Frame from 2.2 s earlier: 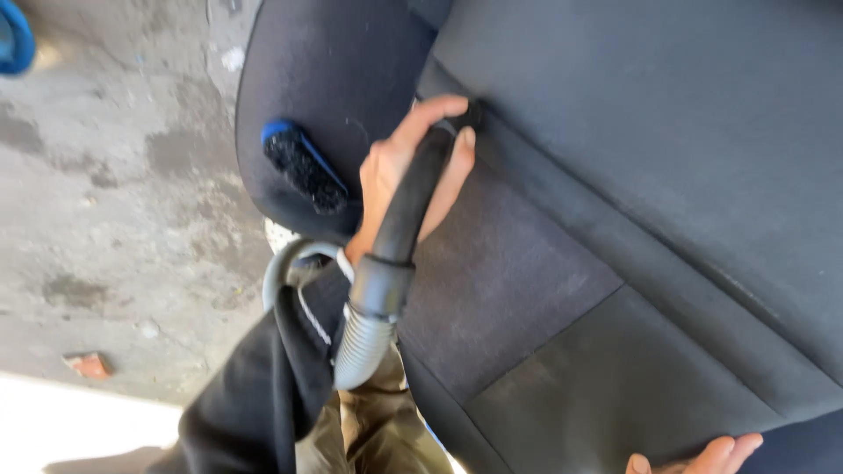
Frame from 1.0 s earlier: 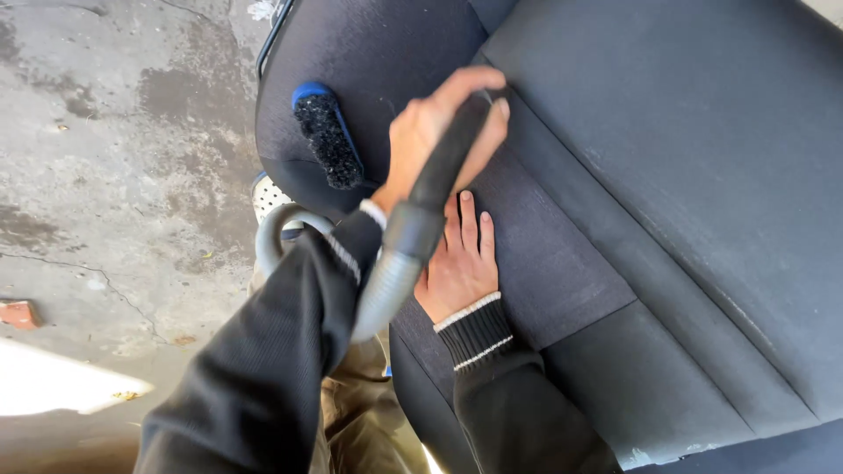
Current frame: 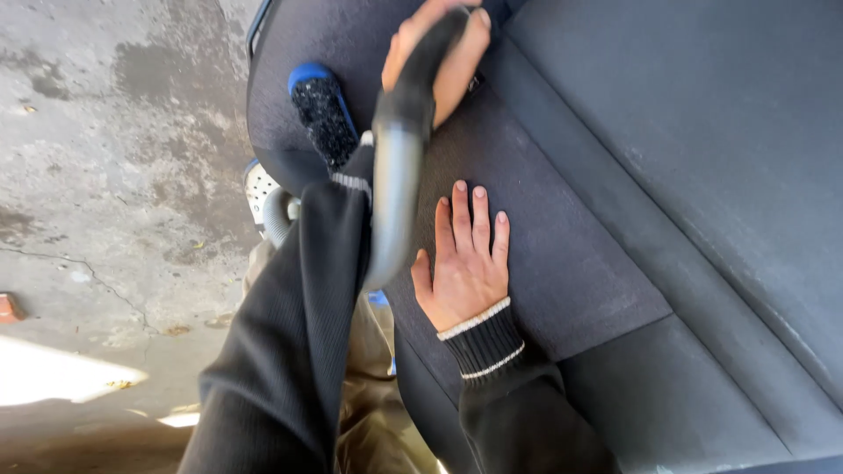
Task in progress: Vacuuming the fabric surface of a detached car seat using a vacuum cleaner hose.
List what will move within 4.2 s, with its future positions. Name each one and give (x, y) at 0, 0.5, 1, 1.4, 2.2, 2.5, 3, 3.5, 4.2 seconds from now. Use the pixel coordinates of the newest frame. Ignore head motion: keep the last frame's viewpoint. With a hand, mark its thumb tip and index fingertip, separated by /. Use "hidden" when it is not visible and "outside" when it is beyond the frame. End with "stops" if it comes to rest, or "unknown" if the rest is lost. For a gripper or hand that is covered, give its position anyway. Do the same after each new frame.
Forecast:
grey vacuum hose with black nozzle: (404, 112) (407, 160) (417, 352) (470, 451) (483, 445) (483, 430) (435, 389) (404, 375) (404, 383)
left hand: (481, 24)/(485, 17) (477, 56)/(472, 27) (509, 244)/(510, 220) (576, 348)/(607, 331) (600, 361)/(628, 351) (593, 340)/(618, 322) (530, 307)/(554, 287) (487, 274)/(487, 248) (468, 287)/(467, 261)
right hand: (421, 259)/(445, 202) (451, 241)/(448, 182) (623, 183)/(593, 121) (634, 195)/(595, 140) (644, 211)/(630, 148) (643, 205)/(626, 143) (643, 216)/(628, 157) (594, 228)/(568, 168) (584, 258)/(550, 200)

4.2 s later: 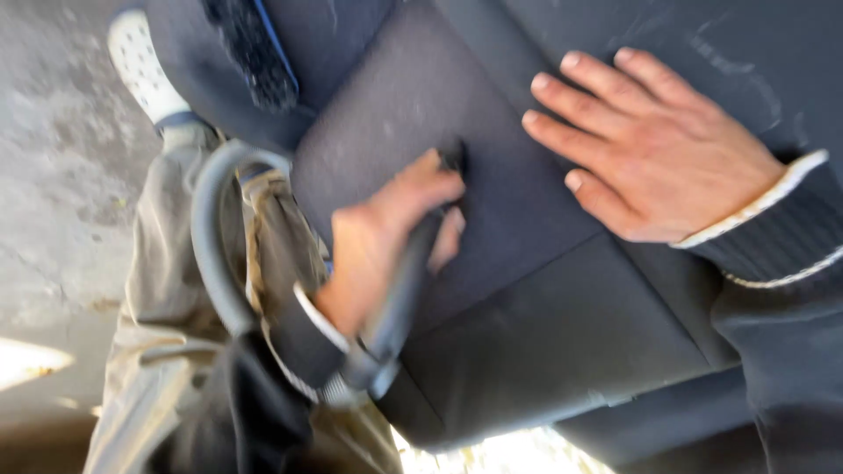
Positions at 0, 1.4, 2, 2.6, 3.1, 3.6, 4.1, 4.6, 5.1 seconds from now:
grey vacuum hose with black nozzle: (382, 340) (369, 374) (371, 407) (378, 441) (346, 392) (324, 395) (335, 441) (311, 400) (321, 455)
left hand: (451, 222)/(452, 186) (438, 263)/(432, 227) (455, 294)/(478, 281) (471, 338)/(478, 320) (422, 285)/(443, 268) (397, 276)/(391, 249) (424, 343)/(425, 321) (365, 296)/(351, 269) (400, 360)/(399, 343)
right hand: (579, 177)/(539, 114) (595, 164)/(556, 119) (595, 159)/(551, 112) (601, 152)/(560, 103) (574, 186)/(530, 128) (565, 190)/(521, 137) (567, 182)/(523, 132) (563, 193)/(514, 146) (563, 188)/(517, 137)

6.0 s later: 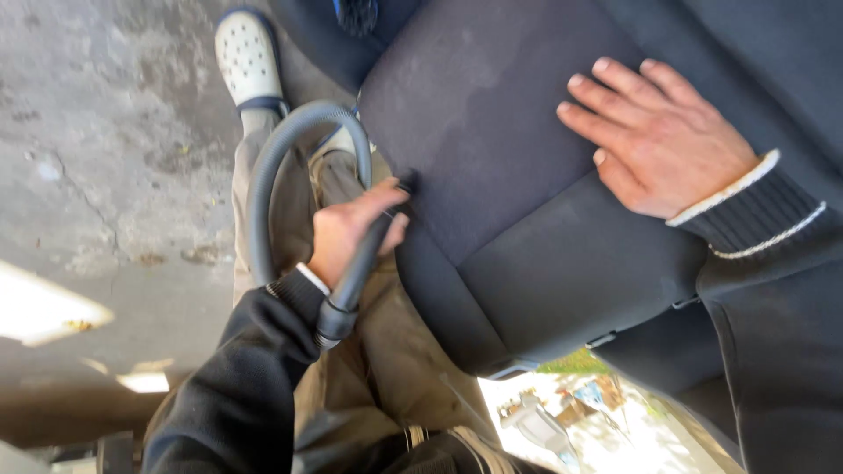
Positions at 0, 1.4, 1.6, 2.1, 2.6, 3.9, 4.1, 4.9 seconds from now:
grey vacuum hose with black nozzle: (342, 305) (374, 304) (389, 321) (383, 347) (470, 219) (411, 297) (485, 226) (410, 61)
left hand: (400, 219)/(399, 192) (449, 224)/(468, 200) (475, 245)/(483, 214) (450, 277)/(459, 255) (583, 153)/(616, 117) (503, 230)/(521, 203) (596, 168)/(635, 112) (450, 54)/outside
right hand: (607, 152)/(574, 102) (614, 170)/(585, 112) (622, 171)/(595, 111) (649, 176)/(630, 110) (663, 162)/(660, 80) (602, 177)/(635, 97) (585, 158)/(633, 82) (581, 120)/(645, 50)

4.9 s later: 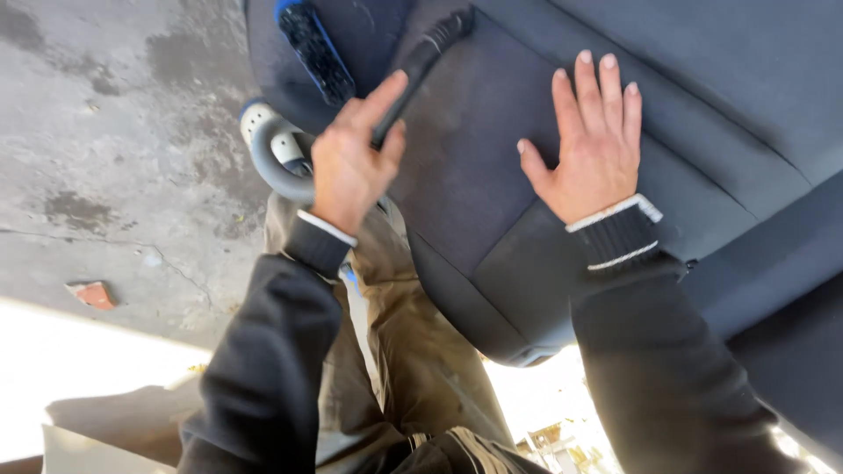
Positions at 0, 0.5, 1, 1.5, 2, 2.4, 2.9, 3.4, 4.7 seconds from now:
grey vacuum hose with black nozzle: (362, 147) (382, 177) (384, 200) (341, 192) (368, 235) (359, 241) (318, 228) (348, 257) (311, 243)
left hand: (394, 130)/(398, 78) (420, 171)/(440, 130) (416, 195)/(440, 163) (362, 183)/(361, 139) (397, 225)/(416, 188) (386, 234)/(403, 198) (339, 211)/(334, 173) (376, 246)/(386, 209) (328, 228)/(322, 194)
right hand: (528, 144)/(560, 74) (509, 161)/(544, 109) (510, 150)/(538, 94) (504, 150)/(527, 87) (503, 146)/(525, 83) (502, 148)/(522, 84) (490, 153)/(504, 91) (478, 167)/(483, 107) (472, 165)/(467, 106)

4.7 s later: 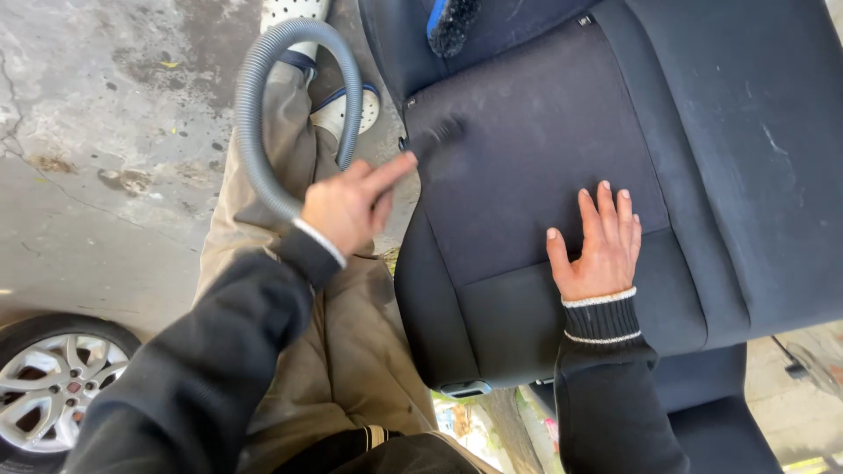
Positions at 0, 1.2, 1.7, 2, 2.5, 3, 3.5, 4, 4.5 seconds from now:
grey vacuum hose with black nozzle: (358, 195) (358, 216) (376, 254) (382, 224) (372, 150) (438, 69) (467, 35) (444, 20) (383, 50)
left hand: (387, 193)/(412, 161) (378, 209)/(393, 168) (396, 252)/(408, 201) (402, 221)/(403, 169) (399, 144)/(399, 97) (471, 72)/(504, 17) (519, 33)/(561, 10) (492, 28)/outside (424, 67)/(435, 25)
right hand: (551, 234)/(582, 193) (551, 232)/(579, 188) (552, 232)/(578, 190) (555, 234)/(580, 192) (548, 238)/(572, 195) (547, 235)/(572, 196) (545, 237)/(568, 198) (541, 235)/(564, 195) (534, 237)/(553, 198)

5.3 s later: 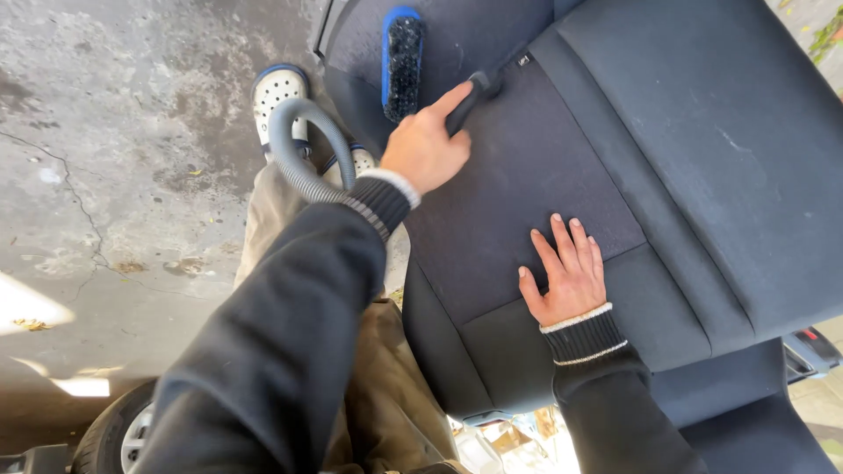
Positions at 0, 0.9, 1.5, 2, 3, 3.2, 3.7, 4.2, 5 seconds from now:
grey vacuum hose with black nozzle: (424, 147) (371, 219) (428, 211) (433, 225) (361, 230) (377, 284) (383, 297) (386, 279) (402, 275)
left hand: (460, 137)/(468, 89) (395, 215)/(398, 171) (455, 202)/(456, 154) (461, 214)/(461, 164) (381, 220)/(379, 179) (399, 274)/(399, 226) (407, 289)/(409, 240) (409, 269)/(414, 219) (427, 267)/(432, 214)

